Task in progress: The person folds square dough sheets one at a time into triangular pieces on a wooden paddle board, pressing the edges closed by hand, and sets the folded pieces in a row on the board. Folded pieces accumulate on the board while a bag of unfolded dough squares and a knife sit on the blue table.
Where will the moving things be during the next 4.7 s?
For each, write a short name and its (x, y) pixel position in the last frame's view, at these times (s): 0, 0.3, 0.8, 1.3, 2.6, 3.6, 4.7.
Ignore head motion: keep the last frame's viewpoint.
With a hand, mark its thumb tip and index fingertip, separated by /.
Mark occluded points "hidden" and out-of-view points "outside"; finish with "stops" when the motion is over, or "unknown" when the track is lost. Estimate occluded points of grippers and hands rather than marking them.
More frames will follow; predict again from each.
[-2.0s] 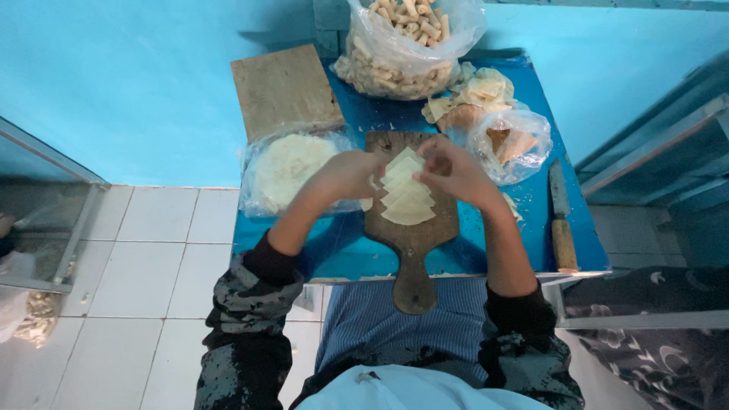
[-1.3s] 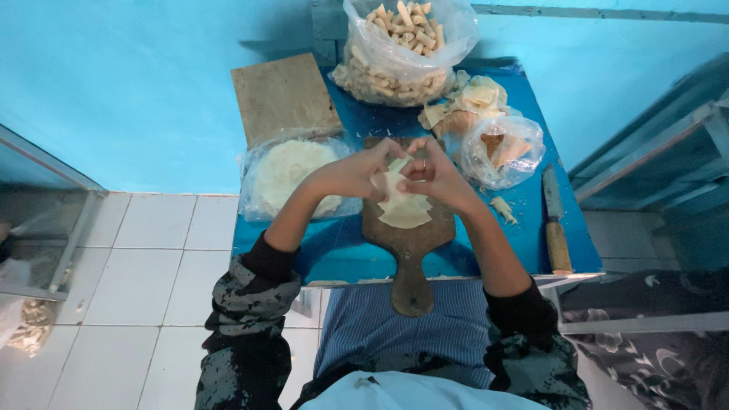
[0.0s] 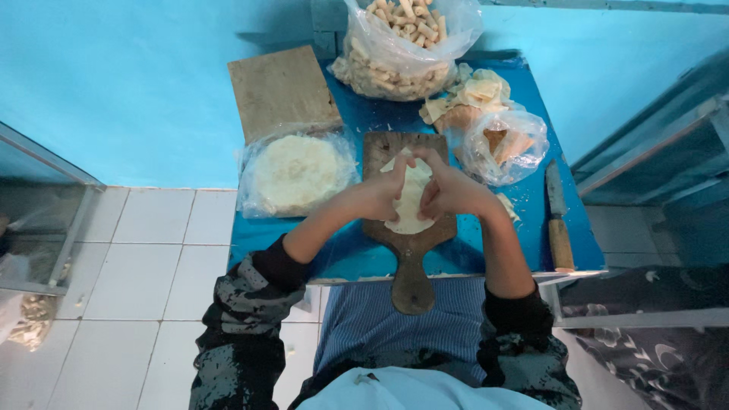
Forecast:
left hand: (397, 220)/(412, 166) (391, 218)/(402, 169) (382, 140)/(368, 113) (384, 138)/(372, 118) (404, 220)/(415, 145) stops
right hand: (426, 214)/(412, 156) (424, 204)/(413, 157) (520, 216)/(509, 198) (517, 226)/(504, 205) (443, 215)/(419, 193) (442, 200)/(421, 178) (441, 183)/(415, 152)

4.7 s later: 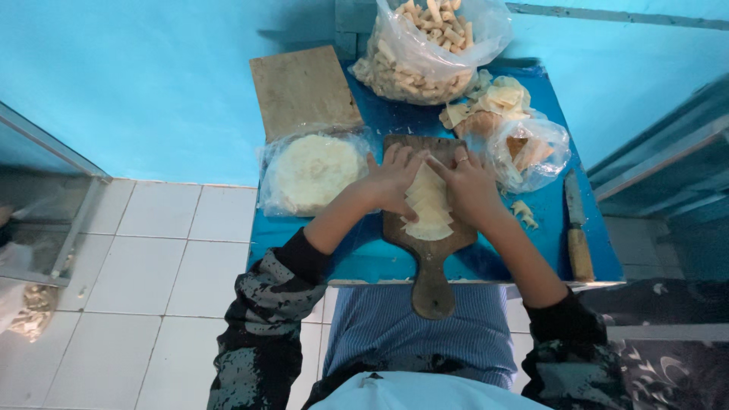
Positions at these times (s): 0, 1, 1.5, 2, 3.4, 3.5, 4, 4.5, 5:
small white plastic spoon: hidden hidden hidden hidden (523, 155) (524, 153) (521, 155) (526, 174) (446, 211)
left hand: (411, 223)/(423, 150) (413, 221)/(422, 140) (411, 222)/(422, 141) (407, 220)/(418, 139) (415, 203)/(413, 137) (415, 204)/(413, 138) (416, 193)/(415, 146) (402, 231)/(389, 206) (411, 230)/(399, 216)
right hand: (451, 188)/(426, 155) (446, 174)/(427, 155) (446, 174)/(424, 153) (495, 148)/(498, 126) (540, 152)/(560, 141) (547, 151)/(560, 137) (540, 151)/(559, 141) (545, 179)/(570, 177) (473, 215)/(493, 207)

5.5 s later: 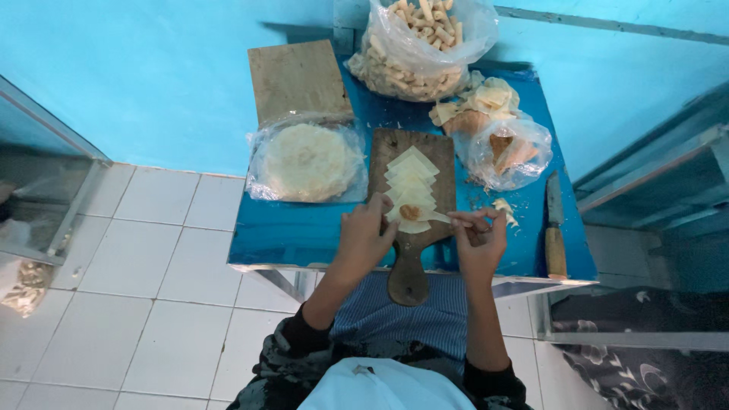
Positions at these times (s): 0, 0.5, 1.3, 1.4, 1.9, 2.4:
small white plastic spoon: (433, 215) (426, 217) (427, 219) (426, 218) (533, 180) hidden
left hand: (395, 226)/(388, 208) (391, 218)/(390, 204) (396, 222)/(393, 207) (397, 221)/(393, 208) (402, 226)/(405, 210) (405, 228)/(407, 220)
right hand: (456, 220)/(476, 214) (457, 228)/(472, 228) (458, 233)/(473, 235) (460, 233)/(475, 234) (558, 193)/(585, 195) (427, 230)/(443, 210)

